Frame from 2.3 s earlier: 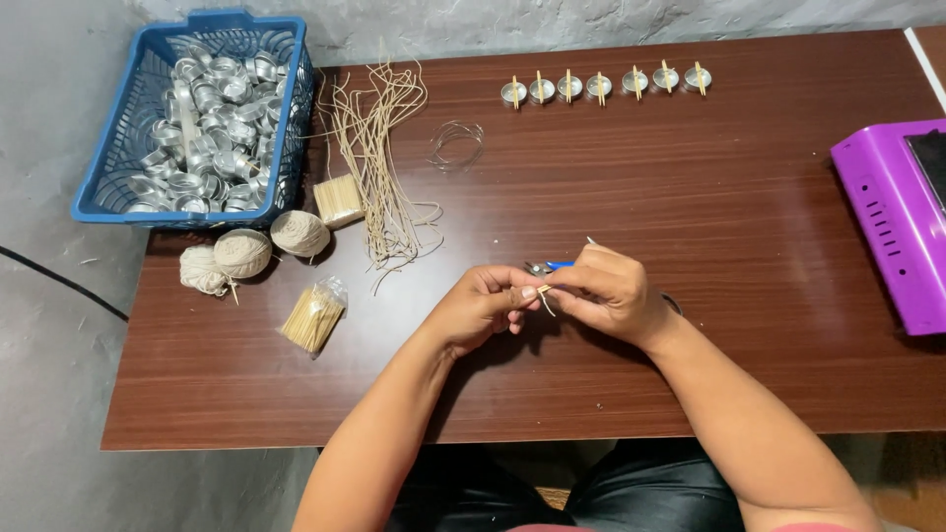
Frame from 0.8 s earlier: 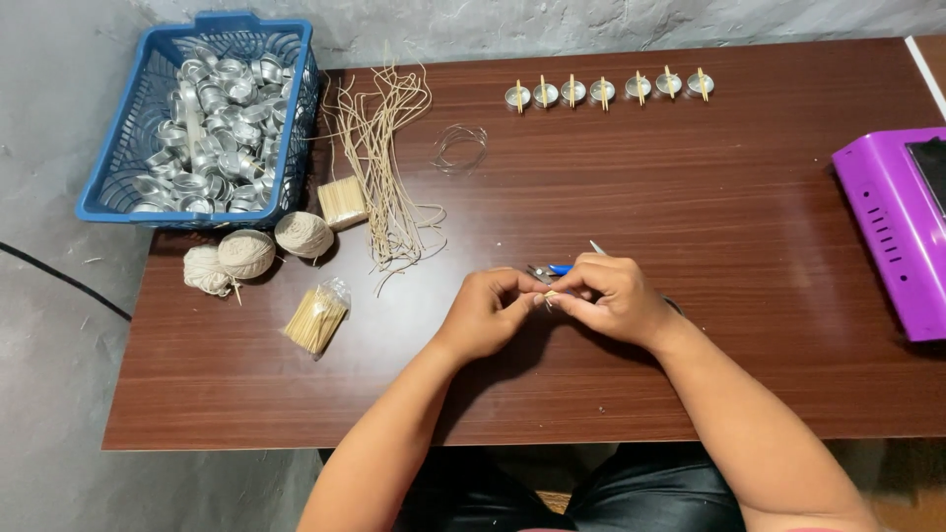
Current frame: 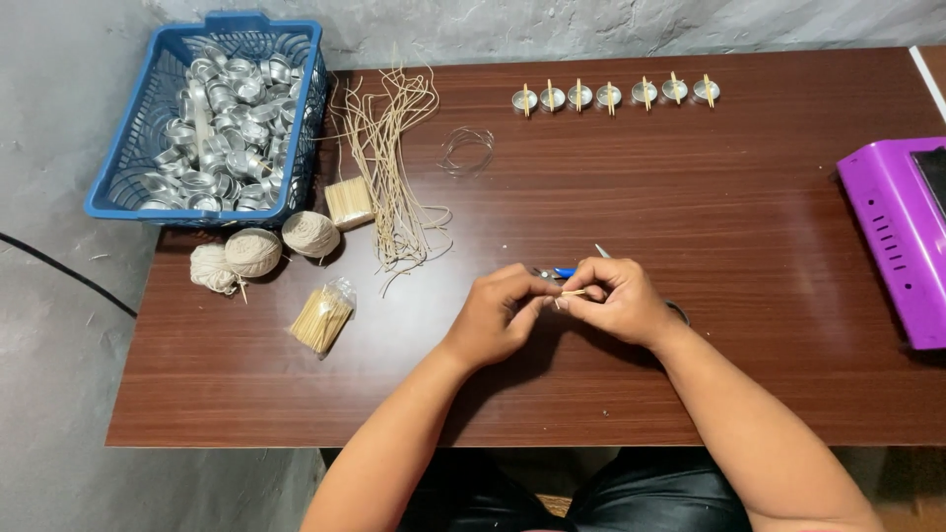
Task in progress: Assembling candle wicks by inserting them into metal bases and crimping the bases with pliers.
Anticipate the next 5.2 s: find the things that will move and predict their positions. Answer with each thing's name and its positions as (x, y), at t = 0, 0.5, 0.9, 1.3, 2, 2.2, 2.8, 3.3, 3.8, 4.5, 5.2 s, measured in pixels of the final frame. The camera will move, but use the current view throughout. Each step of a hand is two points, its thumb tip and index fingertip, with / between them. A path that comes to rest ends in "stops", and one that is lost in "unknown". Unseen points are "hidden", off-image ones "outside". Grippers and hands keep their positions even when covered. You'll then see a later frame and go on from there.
wooden stick holder with wick: (568, 294) (560, 296) (558, 300) (554, 284) (549, 279) (552, 272) (556, 273) (549, 274) (555, 277) (567, 284) (559, 279)
left hand: (547, 297)/(557, 293) (548, 299)/(555, 293) (546, 304)/(550, 300) (542, 289)/(548, 286) (541, 281)/(548, 275) (539, 278)/(546, 272) (543, 283)/(550, 276) (538, 277)/(545, 271) (543, 284)/(546, 277) (550, 288)/(558, 284) (547, 284)/(552, 278)
right hand: (565, 305)/(566, 297) (564, 303)/(560, 292) (580, 288)/(564, 264) (579, 280)/(572, 260) (565, 286)/(560, 269) (570, 275)/(572, 269) (584, 258)/(583, 260) (567, 276)/(567, 272) (558, 281)/(564, 280) (561, 288)/(564, 288) (565, 278)/(560, 280)

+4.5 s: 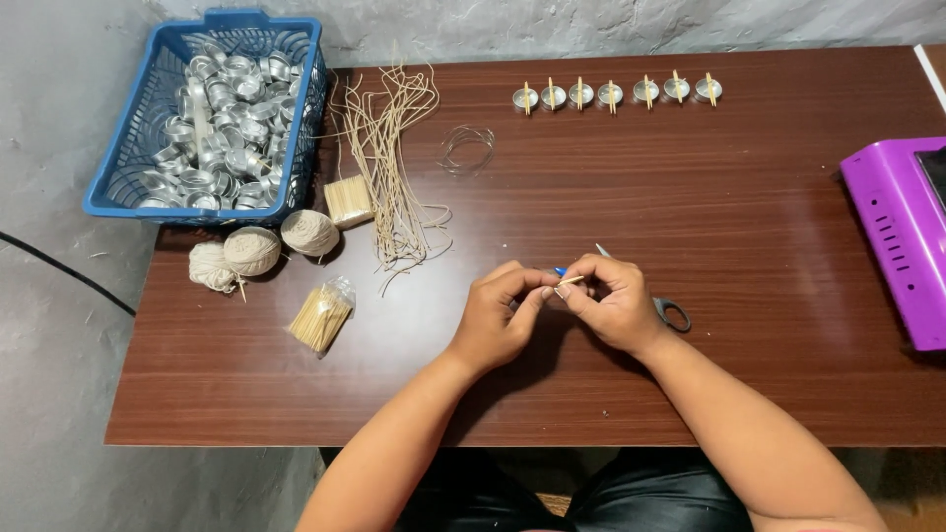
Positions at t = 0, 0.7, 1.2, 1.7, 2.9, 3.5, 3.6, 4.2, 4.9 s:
wooden stick holder with wick: (566, 282) (558, 277) (557, 275) (556, 279) (564, 295) (572, 329) (569, 329) (554, 278) (569, 329)
left hand: (549, 287)/(557, 282) (546, 282)/(552, 276) (544, 279)/(549, 271) (547, 284)/(547, 294) (551, 298)/(545, 310) (559, 329)/(556, 335) (557, 330)/(552, 335) (540, 283)/(542, 289) (554, 327)/(551, 334)
right hand: (560, 287)/(564, 287) (564, 277)/(560, 278) (559, 276)/(558, 276) (556, 279)/(556, 282) (564, 299)/(560, 298) (569, 315)/(568, 316) (569, 316)/(572, 315) (561, 290)/(557, 292) (564, 317)/(565, 322)

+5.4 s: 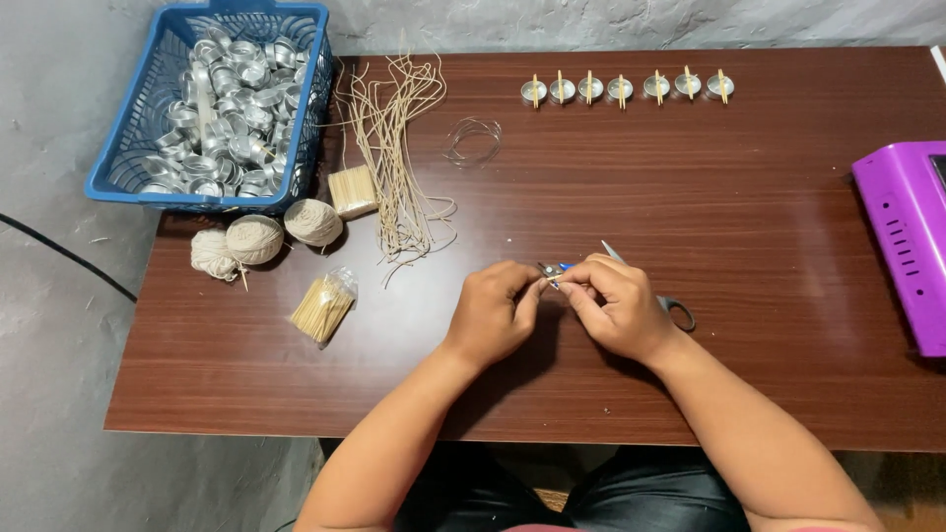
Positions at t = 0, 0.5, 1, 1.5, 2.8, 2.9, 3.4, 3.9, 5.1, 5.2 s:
wooden stick holder with wick: (554, 279) (557, 279) (576, 324) (573, 319) (511, 231) (510, 231) (516, 243) (538, 267) (537, 257) (538, 258)
blue-handled pliers: (562, 270) (562, 270) (562, 270) (562, 270) (566, 284) (568, 285) (586, 287) (562, 297) (567, 280) (562, 284)
single wooden toothpick: hidden hidden hidden hidden (525, 204) (520, 200) (548, 214) (582, 235) (577, 239) (581, 221)
left hand: (540, 282)/(546, 284) (544, 277)/(551, 284) (559, 325)/(559, 331) (560, 323)/(557, 326) (505, 244)/(514, 246) (504, 242)/(513, 243) (514, 250)/(521, 259) (533, 272)/(541, 281) (527, 264)/(533, 268) (527, 264)/(531, 268)
right hand: (565, 285)/(560, 288) (564, 280)/(558, 289) (568, 310)/(571, 317) (576, 284)/(570, 290) (579, 310)/(588, 284) (580, 316)/(588, 291) (596, 296)/(590, 314) (571, 305)/(577, 325) (562, 294)/(579, 289) (564, 298)/(580, 287)

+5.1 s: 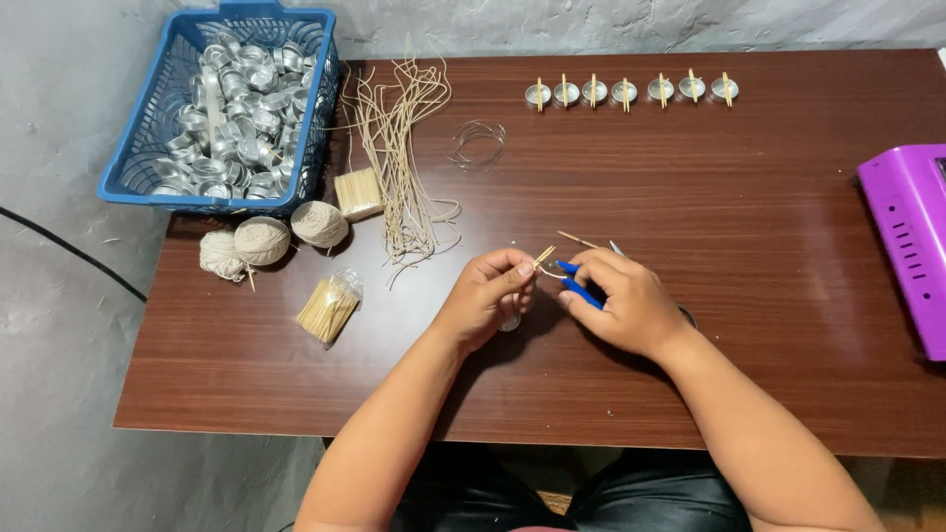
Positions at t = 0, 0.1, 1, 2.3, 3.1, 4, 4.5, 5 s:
wooden stick holder with wick: (541, 259) (543, 259) (566, 289) (572, 295) (568, 272) (547, 259) (519, 239) (525, 241)
black-handled scissors: (619, 251) (619, 251) (619, 251) (619, 251) (619, 251) (619, 251) (619, 251) (646, 293)
left hand: (531, 265)/(538, 270) (531, 265)/(536, 269) (557, 288)/(559, 286) (558, 296)/(559, 298) (553, 275)/(560, 278) (540, 269)/(545, 273) (518, 248)/(520, 251) (524, 259)/(525, 255)
right hand: (566, 295)/(583, 291) (568, 299)/(584, 289) (569, 292)/(566, 287) (570, 294)/(577, 295) (566, 281)/(565, 288) (581, 284)/(584, 300) (658, 236)/(659, 221) (660, 325)/(672, 291)

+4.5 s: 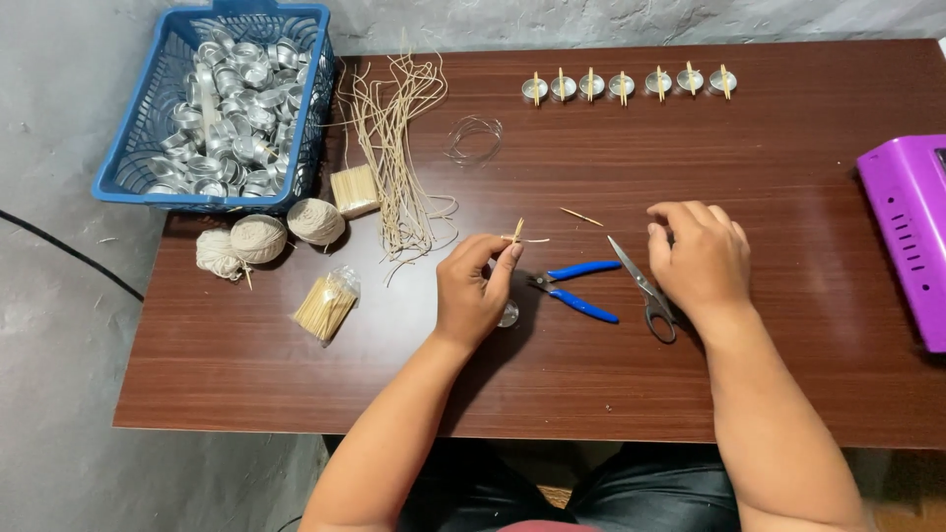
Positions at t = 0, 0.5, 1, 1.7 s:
black-handled scissors: (647, 290) (632, 296) (639, 299) (534, 329)
right hand: (656, 231)/(657, 215) (659, 320)/(671, 286) (681, 313)/(672, 276) (586, 341)/(568, 304)

